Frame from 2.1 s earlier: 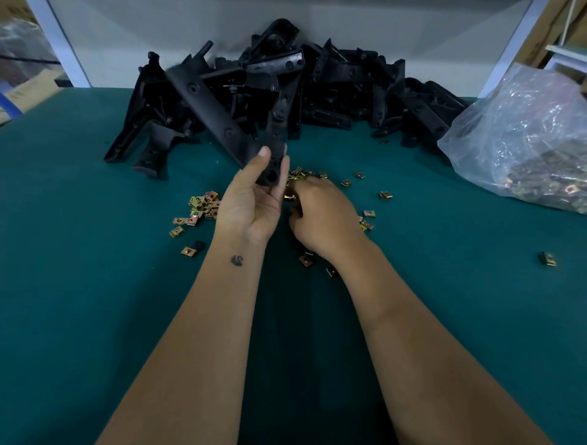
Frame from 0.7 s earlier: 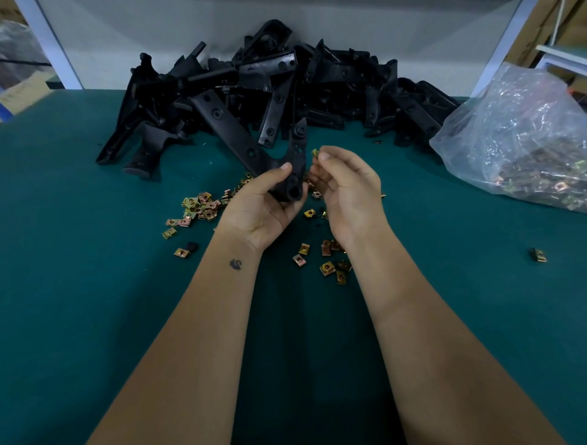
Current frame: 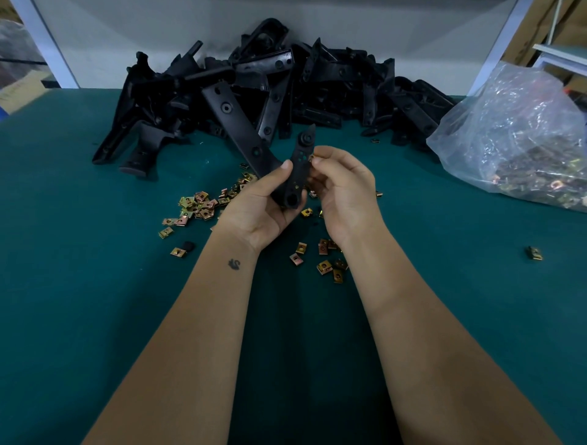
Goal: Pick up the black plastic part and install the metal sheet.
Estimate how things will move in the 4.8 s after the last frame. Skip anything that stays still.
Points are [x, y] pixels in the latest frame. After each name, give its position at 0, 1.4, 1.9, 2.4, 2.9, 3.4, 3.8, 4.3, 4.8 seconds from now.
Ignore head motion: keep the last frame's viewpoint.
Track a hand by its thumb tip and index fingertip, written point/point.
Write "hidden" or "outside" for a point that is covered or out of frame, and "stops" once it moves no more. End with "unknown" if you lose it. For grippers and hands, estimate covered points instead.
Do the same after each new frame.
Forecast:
black angled plastic bracket: [263, 161] [262, 160] [262, 161] [266, 163] [251, 159] [215, 165] [220, 163] [228, 163] [246, 160]
small brass metal clip: [312, 158] [311, 158] [311, 158] [309, 158] [295, 151] [244, 133] [251, 135] [260, 136] [284, 143]
small brass metal clip: hidden hidden hidden hidden hidden hidden [288, 198] [300, 174] [307, 158]
left hand: [292, 165]/[297, 166] [295, 166]/[295, 165] [298, 167]/[299, 164] [301, 170]/[302, 169] [284, 159]/[286, 163] [242, 148]/[252, 154] [247, 149]/[255, 154] [255, 152]/[262, 158] [278, 159]/[280, 160]
right hand: [310, 166]/[312, 156] [309, 162]/[319, 149] [308, 164]/[323, 161] [304, 164]/[321, 158] [311, 158]/[308, 150] [278, 204]/[277, 192] [297, 201]/[291, 196] [303, 176]/[299, 163] [308, 165]/[306, 157]

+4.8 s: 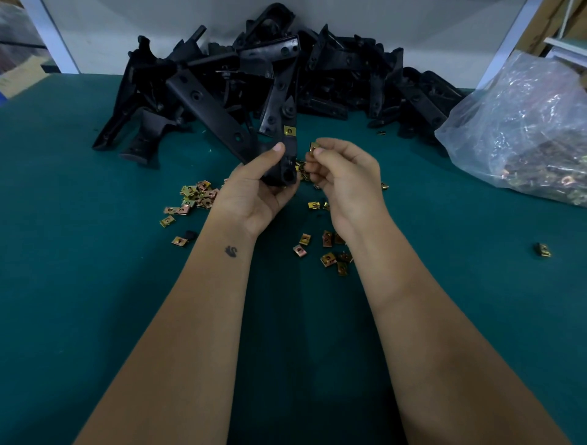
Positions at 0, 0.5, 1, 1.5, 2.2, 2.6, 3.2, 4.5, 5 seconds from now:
black angled plastic bracket: [249, 149] [247, 148] [249, 146] [248, 146] [242, 149] [246, 151] [243, 148] [302, 150] outside
small brass metal clip: [290, 131] [284, 122] [287, 121] [288, 121] [277, 117] [282, 121] [281, 116] [316, 103] hidden
small brass metal clip: [313, 147] [309, 146] [302, 153] [301, 153] [297, 148] [292, 152] [293, 147] [341, 119] hidden
left hand: [283, 148]/[285, 149] [280, 149]/[283, 147] [287, 154]/[288, 145] [286, 156]/[289, 143] [280, 151]/[285, 144] [284, 154]/[287, 146] [279, 151]/[295, 151] [280, 141]/[288, 145] outside
right hand: [314, 154]/[312, 146] [310, 150]/[310, 144] [304, 157]/[305, 155] [303, 156]/[306, 157] [283, 161]/[298, 151] [286, 162]/[292, 155] [284, 155]/[292, 150] [382, 167]/[374, 175] outside

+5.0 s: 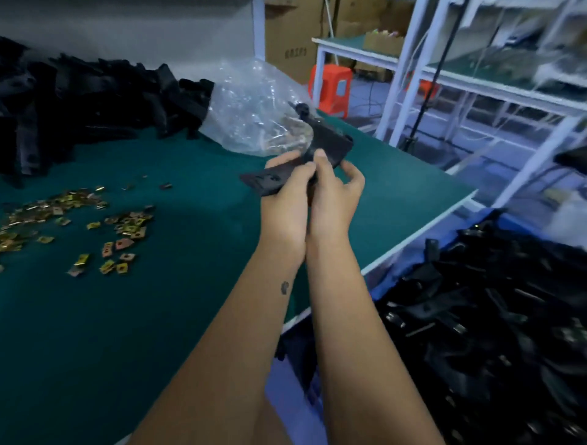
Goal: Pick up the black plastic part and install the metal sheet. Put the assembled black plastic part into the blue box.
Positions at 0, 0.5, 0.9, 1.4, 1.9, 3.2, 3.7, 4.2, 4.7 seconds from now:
black angled plastic bracket: [310, 158] [489, 261] [493, 288] hidden hidden hidden hidden hidden hidden
black angled plastic bracket: hidden hidden hidden hidden hidden outside outside outside [43, 195]
left hand: [310, 172]/[306, 157] [492, 288]/[486, 255] [473, 323]/[478, 318] [282, 177]/[300, 174] [13, 221]/[32, 215] outside outside [3, 186]/outside [17, 181]/[20, 163]
right hand: [315, 152]/[335, 161] [500, 252]/[511, 254] [517, 302]/[547, 293] [334, 169]/[337, 151] [126, 187]/[121, 183] [118, 193]/[121, 192] [119, 193]/[120, 191] [116, 190]/[118, 193] [53, 182]/[51, 180]

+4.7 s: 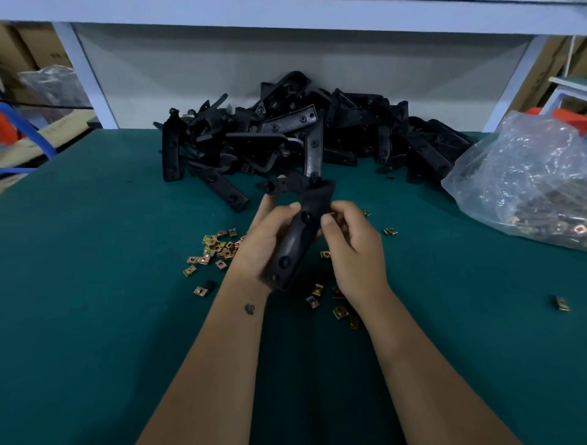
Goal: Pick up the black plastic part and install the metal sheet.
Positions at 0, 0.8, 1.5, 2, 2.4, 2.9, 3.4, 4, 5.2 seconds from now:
black angled plastic bracket: [307, 220] [316, 191] [266, 191] [270, 204] [284, 207] [287, 205] [290, 205] [289, 207] [247, 201]
small brass metal clip: hidden hidden [326, 223] [321, 229] [331, 213] [335, 207] [335, 205] [332, 207] [281, 185]
left hand: [298, 204]/[297, 185] [290, 226]/[313, 187] [268, 200]/[278, 195] [295, 205]/[299, 202] [313, 214]/[314, 211] [315, 210]/[320, 208] [316, 210]/[323, 209] [312, 207]/[320, 206] [270, 195]/[285, 193]
right hand: [325, 215]/[317, 208] [332, 212]/[325, 212] [329, 221]/[319, 224] [321, 233]/[315, 224] [334, 213]/[335, 207] [336, 213]/[336, 202] [336, 212]/[337, 206] [334, 214]/[334, 208] [331, 218]/[320, 208]

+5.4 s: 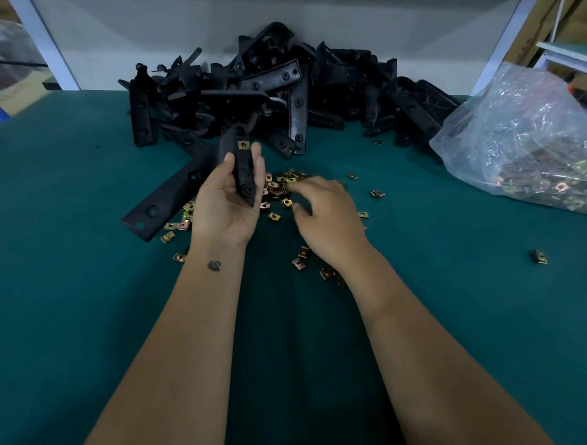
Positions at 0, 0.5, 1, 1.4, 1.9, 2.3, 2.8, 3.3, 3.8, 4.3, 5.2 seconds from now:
black angled plastic bracket: [209, 165] [213, 168] [231, 164] [250, 162] [254, 159] [259, 158] [266, 158] [270, 158] [271, 158] [275, 157] [268, 159]
small brass metal clip: [243, 145] [249, 147] [269, 144] [287, 140] [288, 134] [294, 134] [305, 139] [310, 141] [314, 144] [320, 144] [310, 136]
small brass metal clip: [274, 217] [271, 217] [294, 184] [311, 171] [317, 170] [309, 173] [311, 172] [313, 174] [316, 177] [319, 177] [308, 169]
left hand: [235, 153]/[247, 149] [241, 157]/[254, 149] [266, 170]/[273, 161] [283, 169]/[290, 164] [286, 164]/[290, 163] [289, 164]/[295, 162] [296, 168]/[299, 164] [299, 168]/[301, 165] [302, 171]/[305, 166] [308, 172]/[308, 169] [291, 162]/[307, 166]
right hand: [296, 200]/[286, 183] [272, 216]/[272, 205] [299, 188]/[289, 176] [314, 173]/[310, 169] [320, 172]/[319, 167] [308, 177]/[304, 168] [309, 177]/[310, 161] [312, 176]/[317, 156] [314, 179]/[316, 158] [318, 180]/[321, 160] [320, 163]/[317, 151]

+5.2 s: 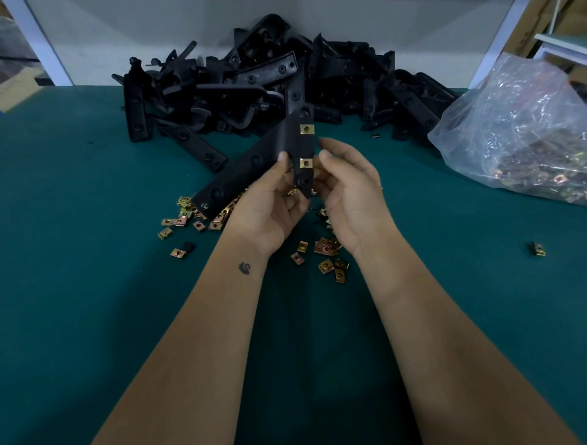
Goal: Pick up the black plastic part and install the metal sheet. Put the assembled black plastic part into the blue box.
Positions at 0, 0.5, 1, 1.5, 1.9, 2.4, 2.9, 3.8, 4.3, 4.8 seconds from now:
black angled plastic bracket: [265, 153] [262, 161] [268, 153] [300, 137] [312, 133] [430, 133] outside outside hidden hidden
small brass metal clip: [307, 129] [302, 151] [313, 140] [355, 133] [357, 105] [490, 97] outside hidden hidden hidden
small brass metal clip: [306, 163] [309, 167] [311, 172] [334, 153] [354, 136] [492, 131] outside hidden hidden hidden
left hand: [288, 156]/[305, 160] [293, 172]/[308, 165] [278, 153]/[299, 163] [277, 151]/[275, 152] [278, 155]/[275, 159] [398, 168]/[396, 174] outside outside outside [355, 195]/[376, 206]
right hand: [318, 157]/[315, 144] [286, 166]/[302, 175] [292, 162]/[309, 174] [333, 149]/[335, 173] [328, 146]/[340, 138] [419, 153]/[413, 157] outside outside outside [370, 178]/[365, 202]

